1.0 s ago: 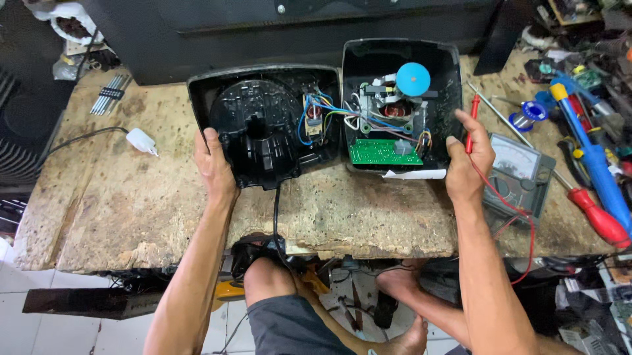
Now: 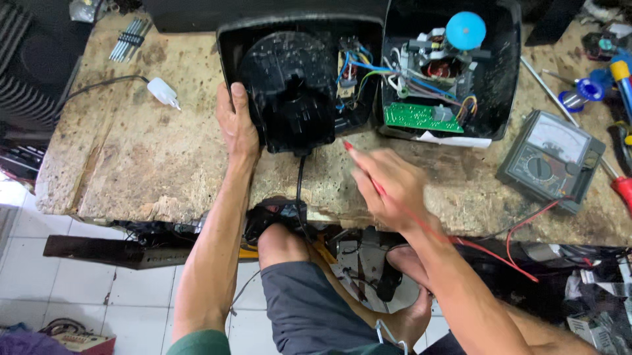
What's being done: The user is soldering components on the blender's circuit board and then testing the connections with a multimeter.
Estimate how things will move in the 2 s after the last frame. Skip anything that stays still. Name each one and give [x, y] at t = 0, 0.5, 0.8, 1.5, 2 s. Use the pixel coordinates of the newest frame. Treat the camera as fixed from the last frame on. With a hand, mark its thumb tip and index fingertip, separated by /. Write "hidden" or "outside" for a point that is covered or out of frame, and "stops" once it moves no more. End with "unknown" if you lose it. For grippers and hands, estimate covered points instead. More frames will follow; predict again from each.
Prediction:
black blender base cover with power cord: [298, 84] [296, 77] [298, 78] [294, 71] [294, 72]
red multimeter probe: [367, 170] [343, 146] [348, 138] [337, 135] [325, 143]
left hand: [235, 87]/[245, 93] [231, 79]/[242, 62] [230, 80]/[240, 65] [229, 77]/[226, 63] [229, 78]/[230, 56]
right hand: [354, 166]/[351, 156] [333, 143]/[329, 139] [338, 132]/[337, 133] [329, 135]/[326, 131] [316, 137]/[318, 139]

